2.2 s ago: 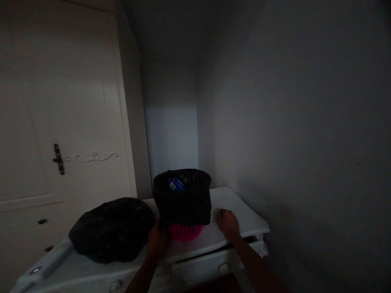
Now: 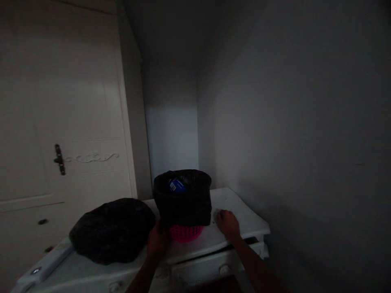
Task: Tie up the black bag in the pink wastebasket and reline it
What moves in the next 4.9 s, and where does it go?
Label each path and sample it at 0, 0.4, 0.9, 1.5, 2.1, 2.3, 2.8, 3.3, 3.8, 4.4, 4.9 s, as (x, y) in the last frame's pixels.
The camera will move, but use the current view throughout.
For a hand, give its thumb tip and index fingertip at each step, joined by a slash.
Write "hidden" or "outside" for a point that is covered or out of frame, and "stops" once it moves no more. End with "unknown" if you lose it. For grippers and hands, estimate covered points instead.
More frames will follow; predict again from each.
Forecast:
left hand: (163, 225)/(167, 219) (163, 225)/(166, 219) (163, 225)/(167, 220) (163, 225)/(167, 220) (163, 225)/(166, 220) (163, 225)/(167, 219) (163, 225)/(167, 219) (163, 225)/(166, 220) (161, 226)/(163, 217) (162, 224)/(162, 217) (156, 223)/(160, 226)
right hand: (220, 213)/(220, 217) (220, 213)/(220, 217) (220, 213)/(220, 218) (220, 213)/(220, 217) (220, 213)/(220, 217) (220, 213)/(220, 217) (220, 213)/(219, 217) (220, 213)/(220, 218) (220, 213)/(219, 217) (218, 213)/(219, 204) (207, 214)/(213, 202)

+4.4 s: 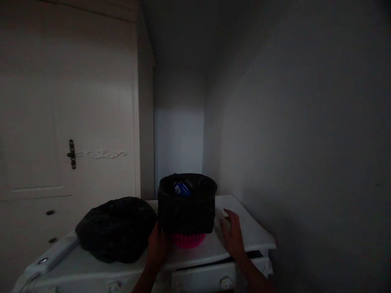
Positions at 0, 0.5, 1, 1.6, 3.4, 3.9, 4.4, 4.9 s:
black trash bag: (186, 205) (183, 206) (186, 192) (190, 189) (187, 183) (188, 179) (192, 191) (191, 192)
left hand: (164, 227)/(164, 220) (159, 226)/(162, 229) (173, 214)/(166, 202) (177, 199)/(175, 203) (161, 177)/(159, 176) (165, 157)/(161, 146) (177, 149)/(171, 140) (187, 179)/(182, 167)
right hand: (222, 222)/(223, 212) (211, 221)/(217, 210) (214, 208)/(217, 200) (220, 193)/(221, 187) (217, 181)/(210, 181) (222, 177)/(218, 175) (181, 184)/(183, 151) (193, 181)/(195, 172)

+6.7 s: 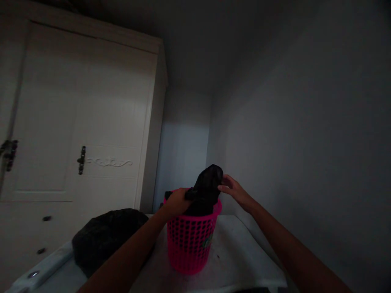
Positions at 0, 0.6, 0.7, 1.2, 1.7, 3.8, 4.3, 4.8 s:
black trash bag: (199, 200) (197, 201) (196, 202) (196, 204) (195, 204) (259, 168) (255, 215) (241, 226)
right hand: (216, 187)/(214, 178) (210, 178)/(205, 175) (204, 182)/(202, 174) (208, 180)/(206, 180) (199, 185)/(205, 176) (248, 196)/(256, 186) (244, 228)/(244, 216) (240, 237)/(242, 222)

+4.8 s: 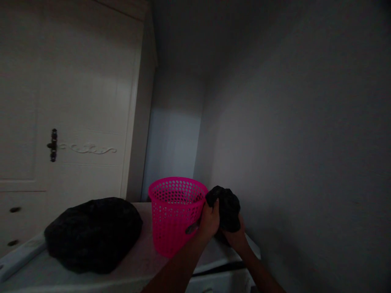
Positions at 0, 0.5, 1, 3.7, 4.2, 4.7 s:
black trash bag: (225, 212) (218, 229) (216, 222) hidden (220, 242) (211, 244)
left hand: (220, 196)/(220, 193) (230, 230)/(225, 221) (224, 227)/(217, 219) unknown
right hand: (223, 221)/(226, 208) (222, 213)/(218, 212) (223, 206)/(223, 210) (240, 225)/(233, 205) (238, 211)/(232, 209) (218, 226)/(222, 209)

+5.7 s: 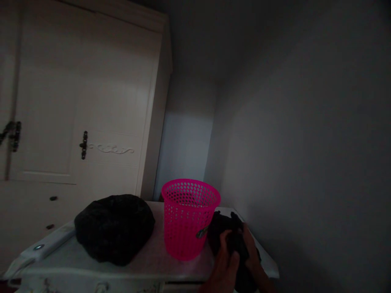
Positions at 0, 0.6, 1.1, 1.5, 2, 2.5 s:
black trash bag: (233, 246) (238, 251) (238, 251) (239, 255) (235, 252) (242, 256)
left hand: (232, 249)/(230, 233) (237, 230)/(234, 220) (232, 256)/(239, 226) (232, 245)/(242, 234) (230, 231)/(235, 231) unknown
right hand: (238, 229)/(232, 226) (242, 245)/(235, 233) (232, 227)/(235, 227) (241, 248)/(233, 240) (240, 245)/(236, 229) (258, 248)/(248, 239)

